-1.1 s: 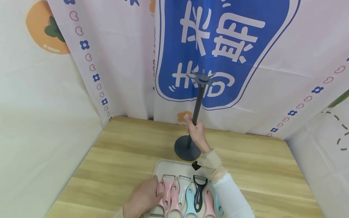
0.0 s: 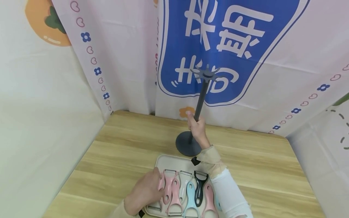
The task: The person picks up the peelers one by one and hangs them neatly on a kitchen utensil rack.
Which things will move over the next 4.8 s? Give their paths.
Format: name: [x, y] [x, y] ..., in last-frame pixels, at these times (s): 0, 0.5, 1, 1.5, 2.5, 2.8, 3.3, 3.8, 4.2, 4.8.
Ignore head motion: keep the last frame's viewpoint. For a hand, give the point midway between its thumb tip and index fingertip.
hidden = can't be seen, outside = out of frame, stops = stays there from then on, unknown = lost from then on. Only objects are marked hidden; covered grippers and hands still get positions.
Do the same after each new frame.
pink peeler: [161, 187] [158, 176] [166, 160] [174, 133] [183, 97] [187, 91] [192, 90] [194, 91] stops
left hand: [156, 183] [154, 175] [163, 158] [170, 133] [179, 96] [182, 91] [187, 89] [189, 90] stops

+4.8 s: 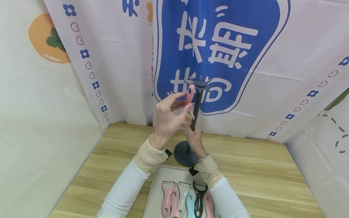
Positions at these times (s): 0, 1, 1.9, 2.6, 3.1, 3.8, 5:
left hand: [184, 100] [184, 101] [185, 102] [184, 103] [177, 116] [166, 167] [158, 198]

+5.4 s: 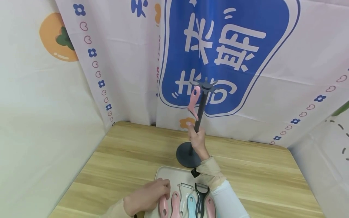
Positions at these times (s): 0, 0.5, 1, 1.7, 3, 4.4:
pink peeler: [164, 203] [169, 192] [175, 172] [174, 146] [178, 101] [186, 93]
left hand: [157, 197] [163, 188] [170, 175] [170, 149] [172, 104] [180, 97]

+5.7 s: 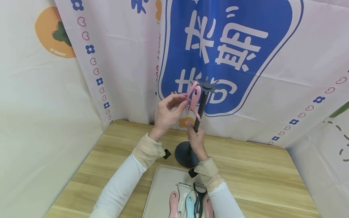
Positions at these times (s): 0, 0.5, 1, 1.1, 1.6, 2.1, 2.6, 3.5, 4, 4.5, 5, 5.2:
pink peeler: [174, 206] [174, 206] [174, 206] [174, 206] [174, 206] [175, 203] [176, 201] [175, 196] [170, 177] [170, 159] [170, 142] [170, 136]
left hand: [182, 101] [176, 116] [176, 147] [175, 153] [173, 188] [170, 198] [170, 196] [170, 195] [167, 175] [166, 159] [166, 142] [166, 137]

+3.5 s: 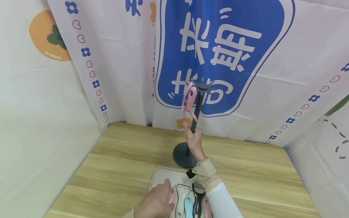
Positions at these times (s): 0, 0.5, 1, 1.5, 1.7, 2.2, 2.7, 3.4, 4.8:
pink peeler: [172, 197] [167, 178] [167, 161] [167, 143] [166, 137] [168, 124] [170, 110] [177, 92] [190, 84]
left hand: [168, 197] [165, 176] [163, 160] [163, 144] [163, 138] [164, 124] [166, 110] [172, 94] [182, 91]

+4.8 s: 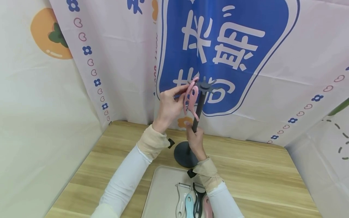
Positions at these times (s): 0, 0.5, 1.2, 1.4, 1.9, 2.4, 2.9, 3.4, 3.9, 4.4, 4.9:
white peeler: [182, 200] [182, 200] [182, 200] [182, 200] [182, 200] [182, 200] [182, 200] [181, 206] [179, 204] [180, 191] [175, 152]
left hand: [184, 90] [184, 92] [181, 93] [177, 98] [174, 132] [183, 168] [180, 195] [176, 200] [176, 198] [173, 187] [170, 156]

